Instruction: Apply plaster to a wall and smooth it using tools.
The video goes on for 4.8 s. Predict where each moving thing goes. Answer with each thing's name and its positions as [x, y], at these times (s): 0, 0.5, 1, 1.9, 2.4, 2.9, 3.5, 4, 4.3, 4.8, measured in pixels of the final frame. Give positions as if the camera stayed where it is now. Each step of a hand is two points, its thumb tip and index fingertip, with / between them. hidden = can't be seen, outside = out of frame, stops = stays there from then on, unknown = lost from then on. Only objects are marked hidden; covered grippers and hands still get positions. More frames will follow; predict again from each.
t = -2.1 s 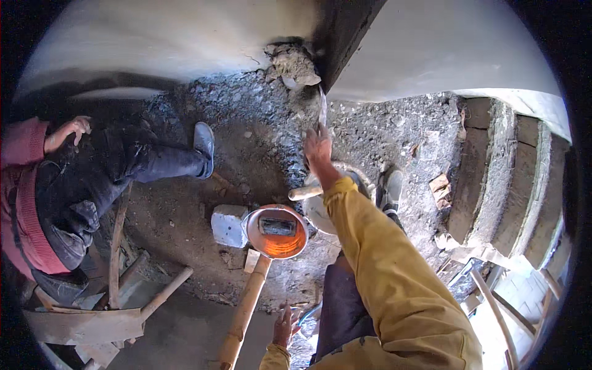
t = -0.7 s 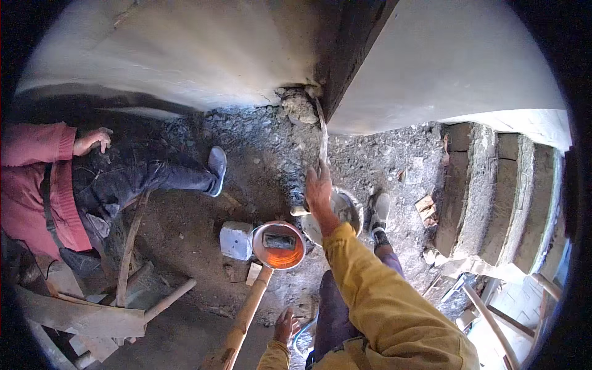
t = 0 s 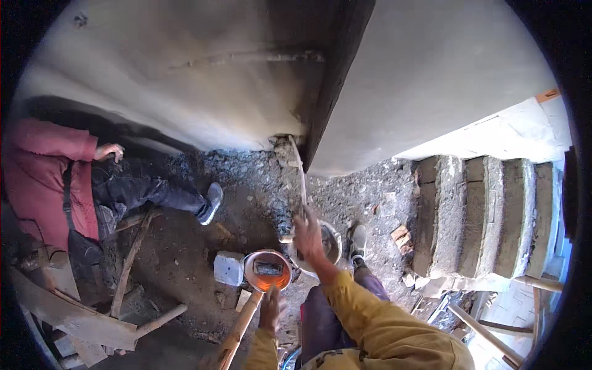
curved metal sickle blade: [302, 182] [331, 166] [328, 161] [353, 112] [348, 113] [340, 116] [374, 74] [375, 78] [369, 66] [386, 20]
left hand: [277, 290]/[276, 282] [314, 224]/[314, 206] [308, 222]/[311, 204] [318, 256]/[313, 209] [320, 233]/[315, 192] [313, 219]/[312, 183] [323, 270]/[317, 199] [326, 266]/[321, 202] [323, 247]/[321, 191] [331, 248]/[325, 174]
right hand: [299, 217]/[308, 203] [311, 228]/[324, 205] [302, 225]/[317, 199] [310, 250]/[340, 200] [313, 232]/[341, 185] [310, 219]/[334, 177] [311, 260]/[356, 187] [319, 257]/[355, 196] [313, 246]/[352, 183] [317, 248]/[369, 163]

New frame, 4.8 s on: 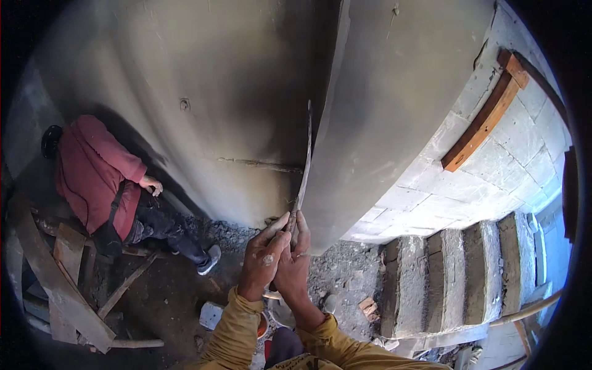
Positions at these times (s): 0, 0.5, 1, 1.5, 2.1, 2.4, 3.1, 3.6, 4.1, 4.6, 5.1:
curved metal sickle blade: [306, 171] [291, 183] [301, 182] [304, 172] [310, 137] [308, 125] [356, 217] [375, 263] [391, 228] [356, 245] [339, 251]
left hand: [284, 234]/[285, 217] [278, 239]/[279, 225] [280, 228]/[282, 217] [280, 222]/[281, 212] [287, 195]/[287, 184] [291, 186]/[294, 175] [282, 344]/[281, 338] outside outside outside outside
right hand: [281, 237]/[299, 214] [271, 252]/[287, 228] [269, 234]/[289, 218] [278, 234]/[292, 218] [275, 207]/[297, 188] [279, 200]/[297, 179] [328, 337]/[327, 321] [385, 297]/[380, 285] [408, 256]/[396, 245] [369, 261]/[364, 262] [345, 263]/[342, 266]

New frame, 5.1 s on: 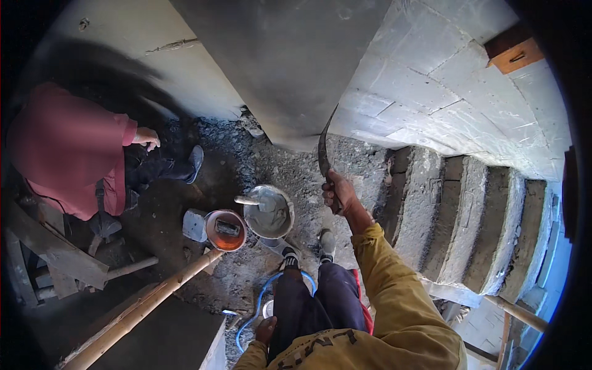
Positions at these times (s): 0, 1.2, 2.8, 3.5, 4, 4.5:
curved metal sickle blade: [323, 153] [325, 156] [336, 228] [321, 163] [326, 169] [338, 193]
left hand: [274, 318]/[275, 319] [275, 324]/[274, 326] [312, 343]/[308, 340] [322, 339]/[319, 339] [328, 328]/[326, 326] [319, 341]/[316, 338]
right hand: [330, 171]/[327, 174] [333, 179]/[328, 173] [322, 258]/[327, 255] [326, 178]/[327, 181] [345, 171]/[349, 174] [361, 223]/[363, 221]

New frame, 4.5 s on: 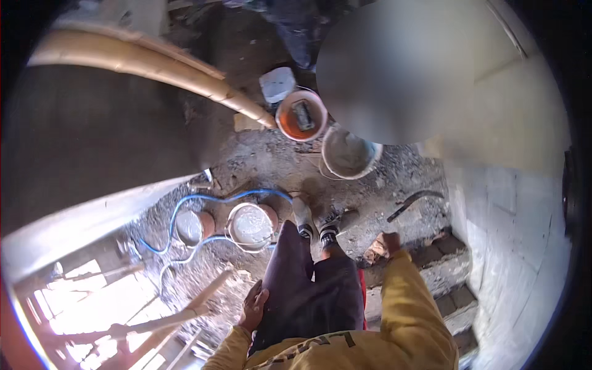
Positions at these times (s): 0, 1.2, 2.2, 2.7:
left hand: [272, 287]/[270, 278] [266, 230]/[273, 230] [276, 235]/[279, 238] [323, 250]/[334, 252]
right hand: [395, 239]/[398, 239] [404, 218]/[411, 217] [406, 163]/[415, 163] [368, 188]/[376, 184]

